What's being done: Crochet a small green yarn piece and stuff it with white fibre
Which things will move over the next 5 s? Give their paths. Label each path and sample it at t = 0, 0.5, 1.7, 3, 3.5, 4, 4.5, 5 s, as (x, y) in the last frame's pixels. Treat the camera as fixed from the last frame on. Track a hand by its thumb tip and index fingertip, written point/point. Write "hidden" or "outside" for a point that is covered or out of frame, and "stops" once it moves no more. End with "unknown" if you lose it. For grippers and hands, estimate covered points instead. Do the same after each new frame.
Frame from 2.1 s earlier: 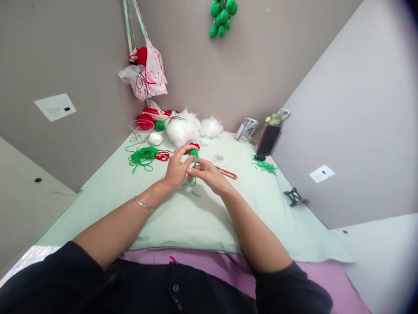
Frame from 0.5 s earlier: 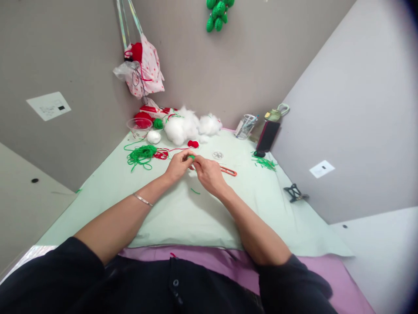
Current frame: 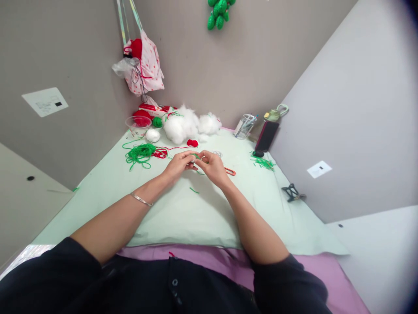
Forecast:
small green crochet piece: (196, 157) (196, 158) (196, 155) (196, 155) (191, 158) (195, 157) (193, 151) (186, 146)
left hand: (198, 157)/(201, 156) (201, 158)/(201, 156) (200, 156)/(193, 153) (199, 156)/(194, 153) (194, 158)/(188, 156) (200, 157)/(191, 156) (195, 151)/(187, 147) (192, 148)/(187, 143)
right hand: (195, 159)/(198, 162) (197, 158)/(200, 164) (198, 156)/(202, 164) (198, 158)/(201, 163) (193, 163)/(194, 166) (198, 159)/(198, 164) (195, 158)/(195, 162) (217, 159)/(212, 160)

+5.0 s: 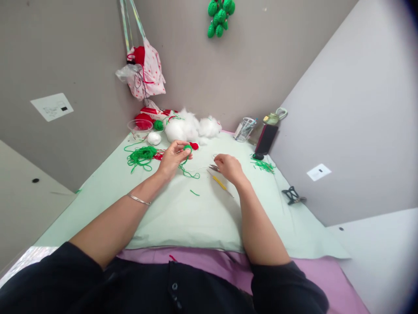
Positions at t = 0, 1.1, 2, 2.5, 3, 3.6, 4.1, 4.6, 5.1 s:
small green crochet piece: (187, 149) (190, 156) (194, 158) (193, 158) (189, 155) (192, 157) (192, 157) (193, 159) (187, 151)
yellow-handled crochet hook: (220, 183) (208, 176) (202, 172) (198, 170) (207, 173) (209, 174) (211, 172) (206, 180) (201, 190)
left hand: (193, 150)/(188, 145) (195, 158)/(195, 155) (196, 157)/(196, 159) (197, 157)/(195, 158) (192, 158)/(191, 153) (195, 159)/(196, 153) (196, 159)/(197, 154) (195, 160)/(198, 159) (190, 152)/(190, 148)
right hand: (218, 161)/(213, 163) (196, 163)/(195, 169) (194, 161)/(195, 167) (191, 166)/(194, 170) (194, 164)/(191, 170) (196, 161)/(193, 167) (198, 161)/(196, 167) (192, 166)/(197, 172) (182, 177)/(181, 187)

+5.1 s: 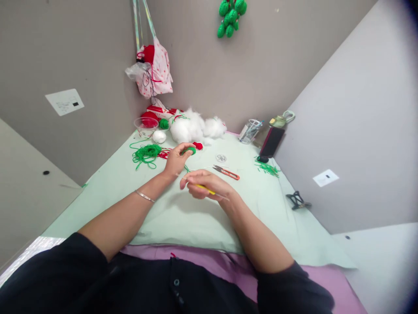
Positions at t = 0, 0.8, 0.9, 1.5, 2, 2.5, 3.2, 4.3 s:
small green crochet piece: (191, 150) (197, 155) (197, 157) (197, 157) (201, 156) (199, 155) (193, 168) (179, 155)
yellow-handled crochet hook: (205, 189) (213, 174) (213, 173) (211, 162) (217, 169) (218, 159) (206, 164) hidden
left hand: (195, 151)/(195, 147) (201, 156)/(195, 152) (201, 159)/(193, 153) (200, 158)/(202, 157) (204, 159)/(203, 155) (203, 157)/(204, 159) (193, 173)/(191, 177) (182, 154)/(182, 155)
right hand: (187, 176)/(185, 186) (203, 157)/(204, 163) (202, 159)/(203, 164) (201, 162)/(201, 166) (206, 155)/(207, 161) (204, 155)/(206, 161) (195, 160)/(192, 169) unknown

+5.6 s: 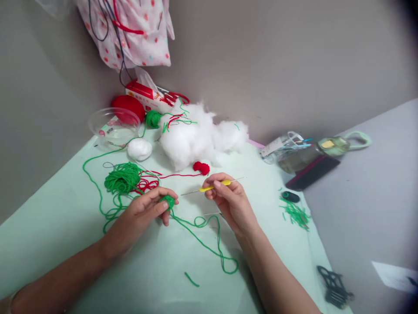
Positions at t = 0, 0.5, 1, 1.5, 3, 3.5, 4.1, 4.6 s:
small green crochet piece: (168, 202) (171, 205) (172, 209) (173, 212) (180, 218) (204, 264) (257, 266) (262, 248)
yellow-handled crochet hook: (215, 186) (213, 191) (211, 192) (206, 197) (215, 204) (239, 280) (297, 286) (297, 276)
left hand: (171, 200)/(175, 199) (175, 203)/(181, 201) (176, 205)/(184, 205) (177, 207)/(178, 203) (184, 215)/(183, 209) (205, 243)/(211, 235) (233, 268)/outside outside/(284, 311)
right hand: (214, 179)/(210, 181) (219, 183)/(204, 181) (218, 182)/(204, 184) (214, 187)/(199, 189) (205, 206)/(202, 201) (212, 271)/(197, 259) (266, 263)/(259, 250) (281, 247)/(261, 222)

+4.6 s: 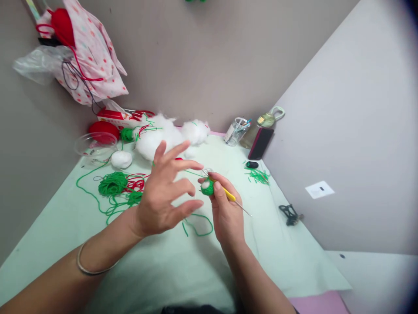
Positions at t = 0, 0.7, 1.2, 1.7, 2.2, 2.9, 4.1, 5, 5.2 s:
small green crochet piece: (208, 187) (201, 183) (196, 187) (199, 192) (197, 192) (198, 191) (196, 193) (196, 192) (198, 190)
yellow-handled crochet hook: (227, 193) (218, 193) (213, 190) (229, 190) (234, 193) (229, 212) (240, 184) (236, 206) (230, 223)
left hand: (201, 192)/(199, 192) (196, 191)/(196, 163) (200, 191)/(197, 165) (203, 198)/(192, 156) (200, 199)/(195, 158) (202, 197)/(193, 160) (195, 199)/(200, 164) (199, 197)/(199, 164) (202, 195)/(197, 165)
right hand: (214, 180)/(207, 174) (206, 181)/(204, 173) (206, 182)/(202, 174) (226, 187)/(215, 182) (218, 188)/(211, 181) (212, 193)/(206, 185) (223, 186)/(214, 186) (214, 197)/(206, 191) (208, 201)/(201, 193)

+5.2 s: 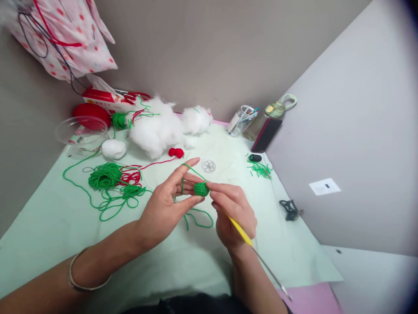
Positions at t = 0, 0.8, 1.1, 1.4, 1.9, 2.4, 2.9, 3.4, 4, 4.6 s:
small green crochet piece: (201, 189) (200, 195) (198, 194) (207, 200) (206, 201) (203, 200) (200, 201) (207, 198) (197, 197) (205, 198)
yellow-handled crochet hook: (240, 230) (256, 207) (248, 188) (235, 231) (246, 195) (250, 185) (252, 193) (232, 251) (251, 194) (234, 225)
left hand: (206, 195)/(200, 161) (205, 193)/(204, 164) (205, 195)/(204, 162) (211, 195)/(211, 172) (212, 205)/(214, 176) (212, 207)/(213, 178) (211, 205)/(214, 183) (210, 194)/(211, 173) (202, 200)/(211, 174) (208, 194)/(215, 178)
right hand: (212, 202)/(206, 196) (228, 196)/(224, 191) (236, 185)/(228, 186) (215, 199)/(212, 194) (226, 189)/(220, 187) (236, 186)/(225, 189) (227, 195)/(217, 195) (213, 205)/(204, 205) (236, 191)/(227, 191) (214, 197)/(208, 191)

